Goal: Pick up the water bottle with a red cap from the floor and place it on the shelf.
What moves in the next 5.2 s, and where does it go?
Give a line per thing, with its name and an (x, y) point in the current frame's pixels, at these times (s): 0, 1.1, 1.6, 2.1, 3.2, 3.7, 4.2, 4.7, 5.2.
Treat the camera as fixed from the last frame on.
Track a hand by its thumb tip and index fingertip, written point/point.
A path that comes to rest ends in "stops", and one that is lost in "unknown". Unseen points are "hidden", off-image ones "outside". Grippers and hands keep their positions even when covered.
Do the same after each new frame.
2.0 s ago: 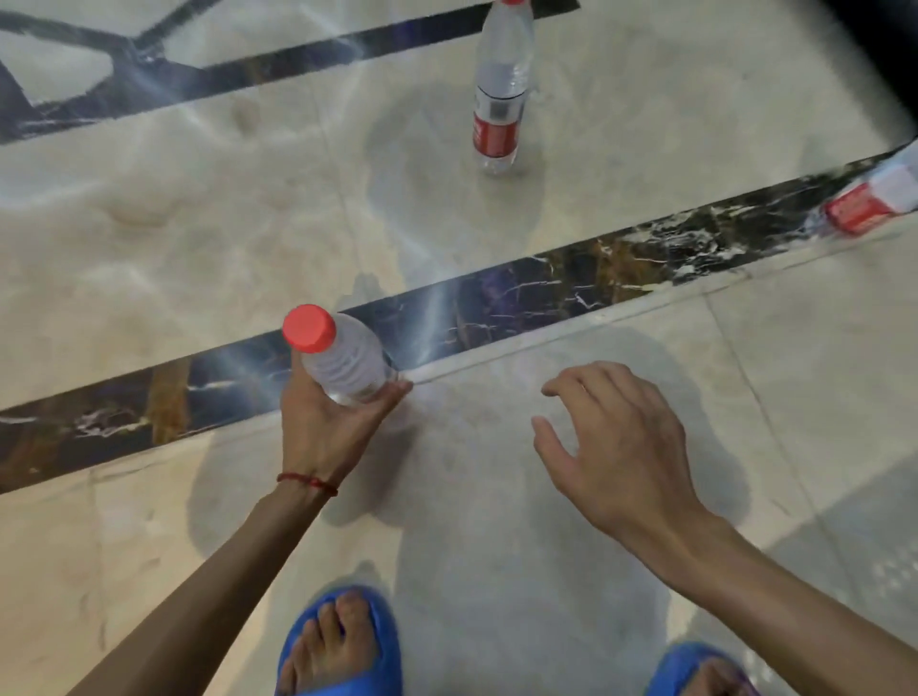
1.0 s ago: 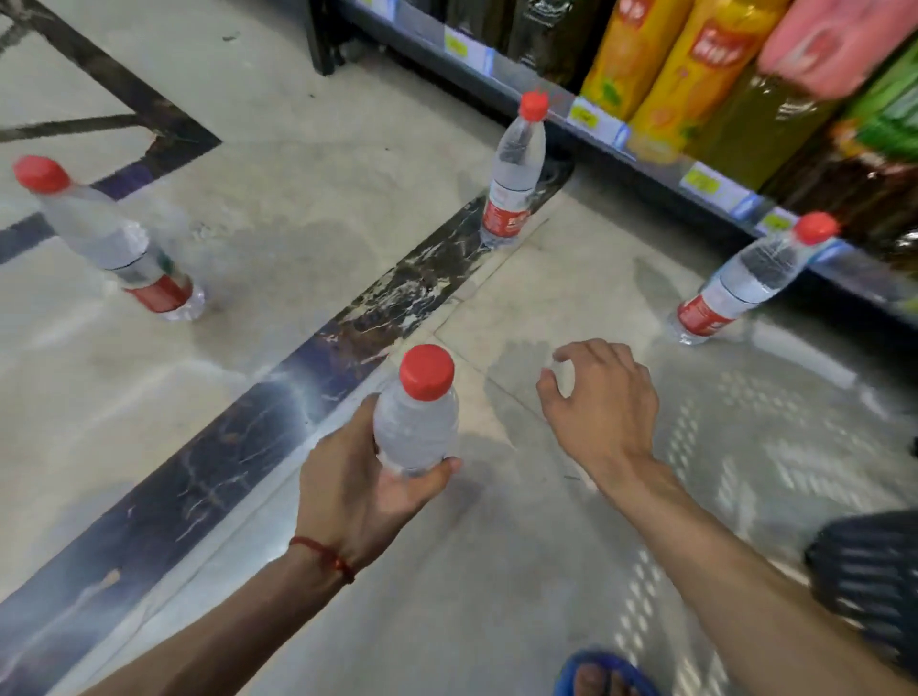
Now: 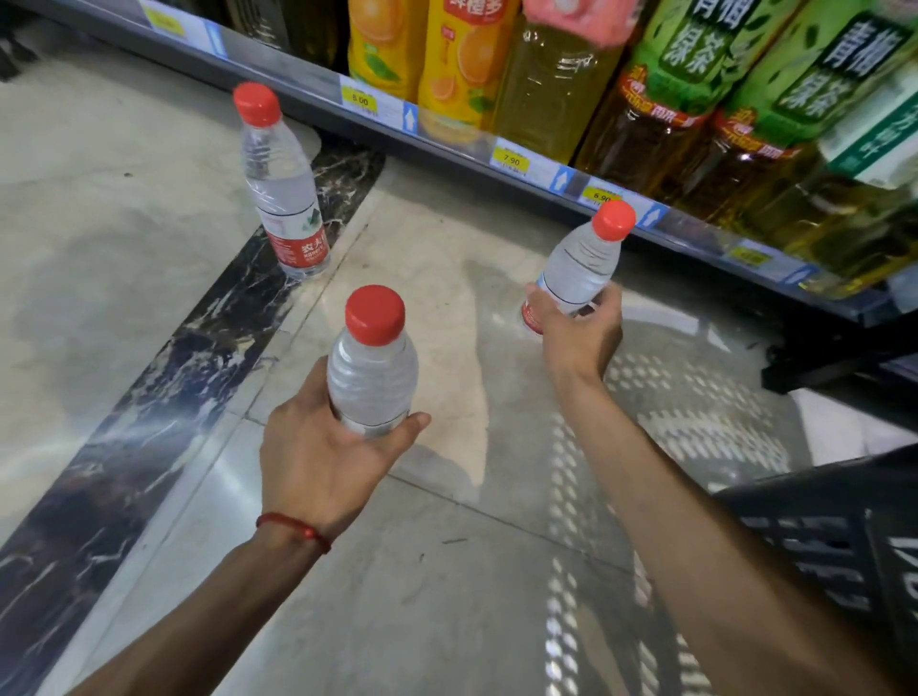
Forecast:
red-capped water bottle: (577, 270) outside hidden hidden hidden hidden hidden hidden hidden
right hand: (532, 293)/(575, 284) outside unknown

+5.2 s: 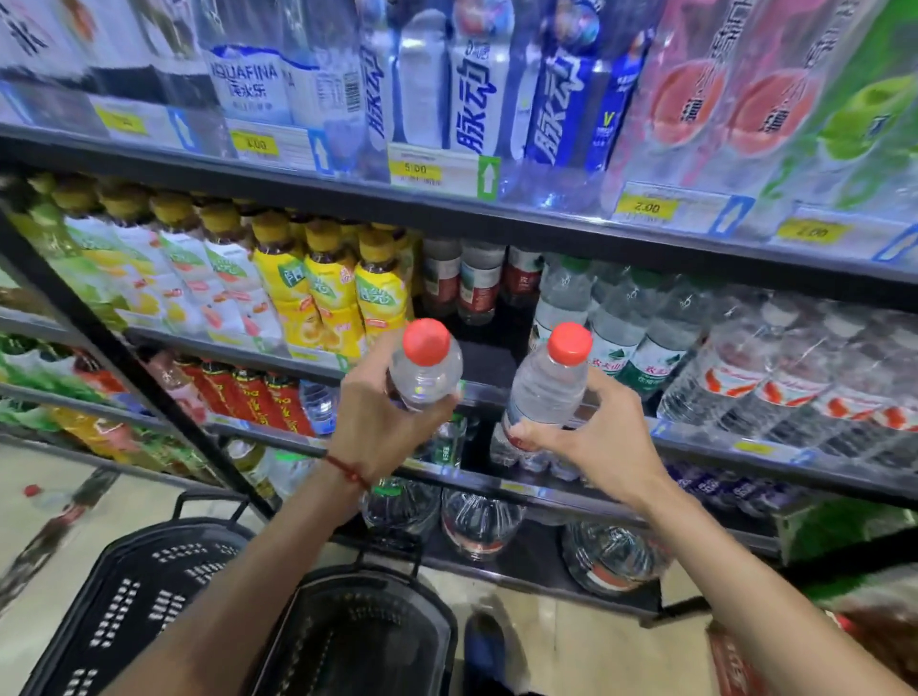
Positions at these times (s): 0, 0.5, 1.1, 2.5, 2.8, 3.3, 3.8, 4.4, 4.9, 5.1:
red-capped water bottle: (426, 369) (482, 328) (506, 289) (525, 281) stops
red-capped water bottle: (546, 387) (577, 385) (588, 407) (580, 410) (576, 412) (526, 419) (470, 342) (447, 287) (438, 286) (439, 287)
left hand: (455, 393)/(428, 341) (507, 352)/(479, 303) (525, 321)/(492, 315) (499, 304)/(499, 303) (499, 322)/(486, 324) (428, 409)/(414, 385) (393, 415)/(379, 382) (396, 393)/(381, 369) (381, 393)/(365, 366) (380, 395)/(364, 367)
right hand: (513, 430)/(535, 378) (542, 425)/(565, 374) (555, 440)/(577, 398) (552, 441)/(574, 402) (545, 444)/(568, 399) (496, 451)/(518, 394) (443, 371)/(466, 322) (423, 308)/(452, 310) (424, 307)/(453, 301) (419, 310)/(448, 296)

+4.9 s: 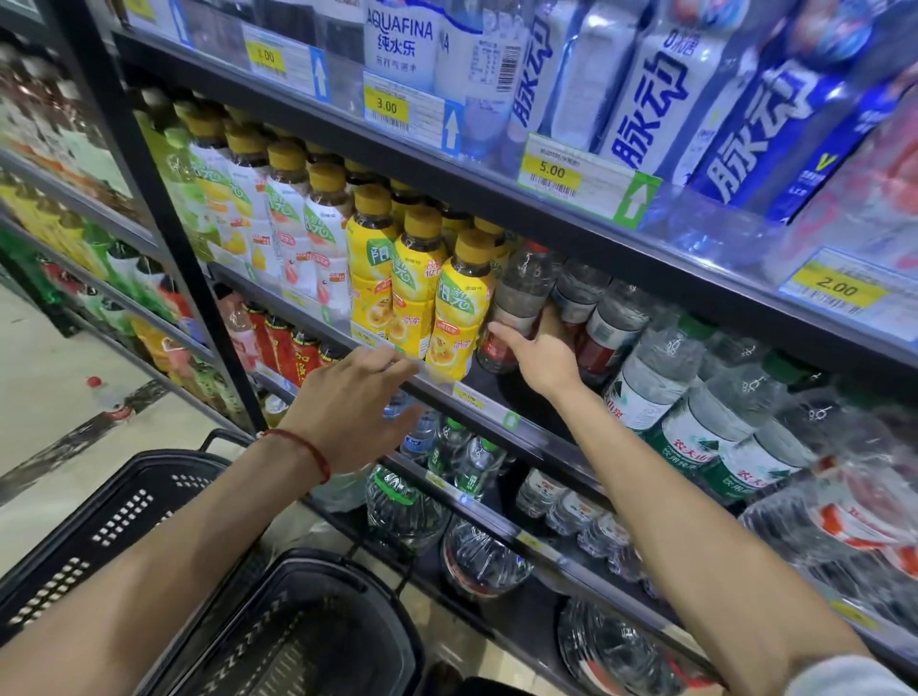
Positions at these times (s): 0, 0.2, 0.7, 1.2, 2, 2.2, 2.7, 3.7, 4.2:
left hand: (425, 403)/(416, 368) (423, 405)/(415, 369) (405, 429)/(398, 395) (375, 607)/(354, 555) outside unknown
right hand: (495, 322)/(527, 325) (489, 324)/(523, 318) (504, 390)/(522, 373) (462, 608)/(481, 564) outside outside outside outside outside

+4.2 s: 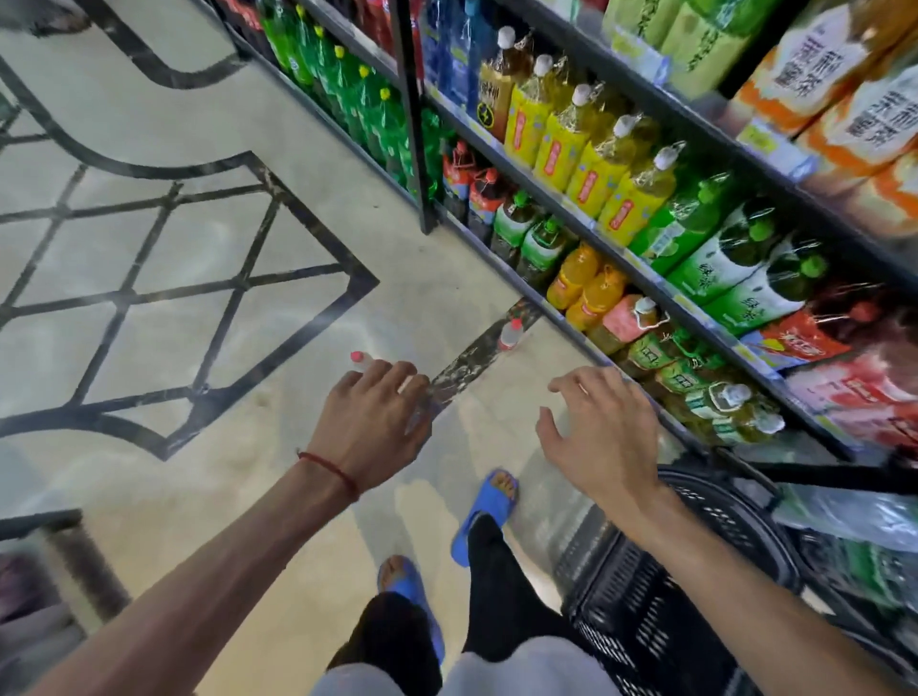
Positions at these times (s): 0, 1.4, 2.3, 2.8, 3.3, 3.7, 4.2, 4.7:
red-capped water bottle: (509, 336) (509, 336) (507, 338) (457, 363) (429, 368) (436, 374) (471, 361) (568, 375)
red-capped water bottle: (361, 362) (361, 362) (361, 362) (361, 362) (363, 359) (379, 367) (404, 358) (475, 344)
left hand: (426, 408)/(410, 392) (463, 379)/(463, 368) (456, 374)/(453, 364) (421, 381)/(417, 371) (383, 365)/(354, 355) (395, 375)/(378, 364) (421, 368)/(407, 352) (494, 364)/(484, 323)
right hand: (550, 410)/(559, 392) (498, 388)/(505, 381) (493, 345)/(507, 337) (440, 372)/(452, 358) (414, 379)/(423, 367) (420, 384)/(429, 372) (450, 370)/(464, 355) (528, 371)/(558, 359)

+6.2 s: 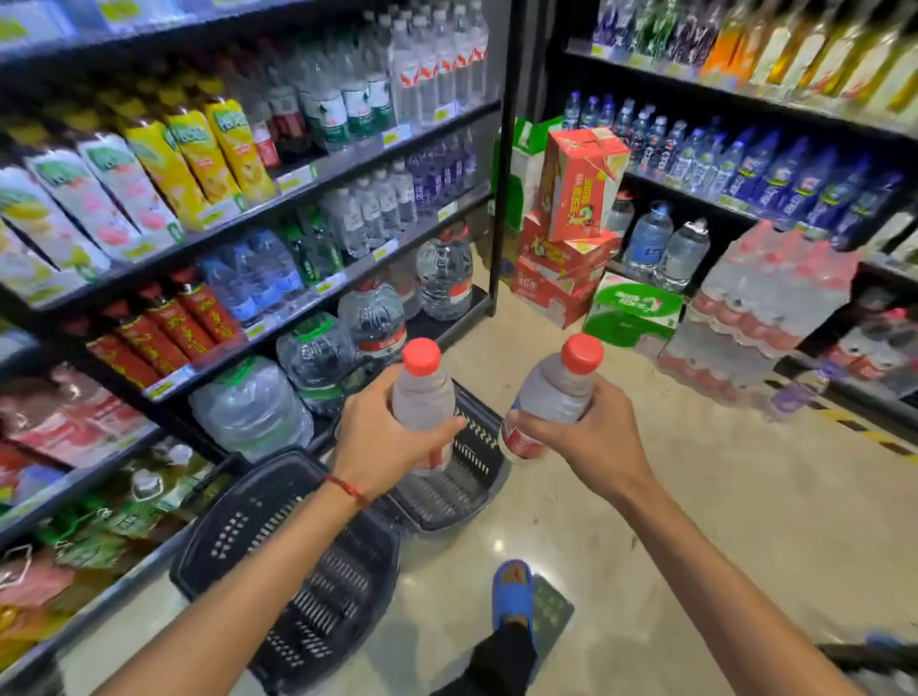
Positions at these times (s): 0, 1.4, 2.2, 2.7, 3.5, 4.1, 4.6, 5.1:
red-capped water bottle: (549, 399) (470, 122) (389, 94) (386, 102) (379, 111) (359, 102) (323, 100) (317, 120)
red-capped water bottle: (423, 405) (420, 133) (302, 101) (289, 106) (276, 108) (282, 116) stops
left hand: (461, 419)/(429, 382) (447, 135)/(420, 115) (326, 92)/(296, 94) (313, 105)/(293, 109) (299, 111)/(278, 116) (326, 129)/(310, 126) (329, 140)/(309, 149) (331, 164)/(316, 162)
right hand: (512, 415)/(538, 386) (474, 121)/(470, 110) (388, 88)/(383, 80) (383, 97)/(378, 87) (379, 106)/(374, 97) (361, 105)/(353, 89) (326, 108)/(314, 73) (322, 129)/(308, 93)

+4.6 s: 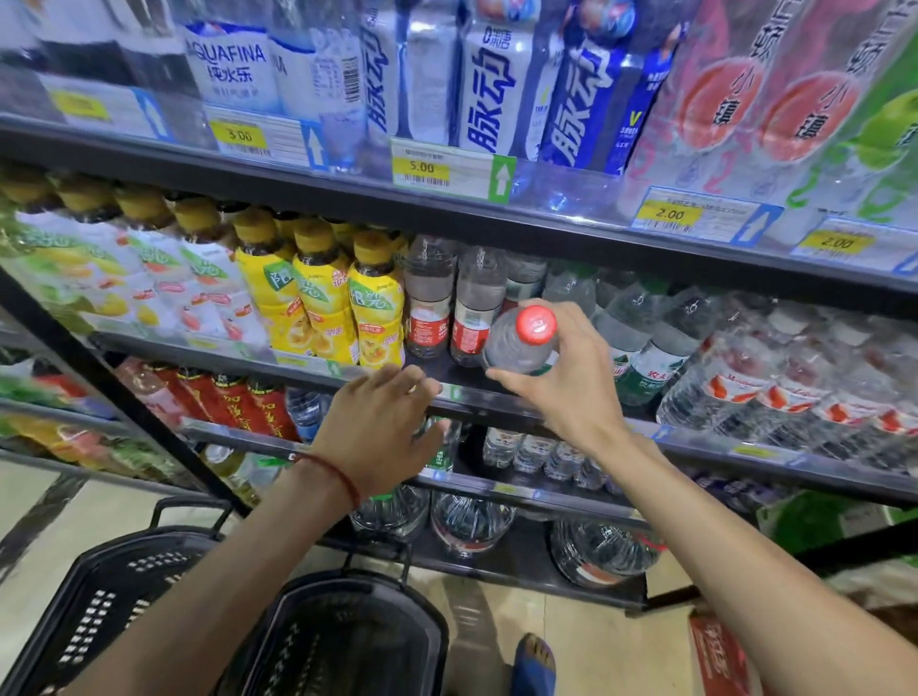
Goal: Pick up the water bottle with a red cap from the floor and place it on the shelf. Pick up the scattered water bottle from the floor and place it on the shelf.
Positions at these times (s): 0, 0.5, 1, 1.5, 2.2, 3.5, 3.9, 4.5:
red-capped water bottle: (521, 340) (508, 343) (517, 332) (516, 321) (510, 333) (510, 333) hidden hidden
left hand: (442, 420)/(425, 394) (433, 437)/(422, 413) (450, 444)/(443, 420) (458, 447)/(455, 419) (462, 453)/(465, 413) outside outside unknown
right hand: (487, 372)/(518, 316) (479, 376)/(513, 316) (494, 354)/(539, 320) (505, 343)/(552, 311) (524, 353)/(533, 319) outside outside unknown

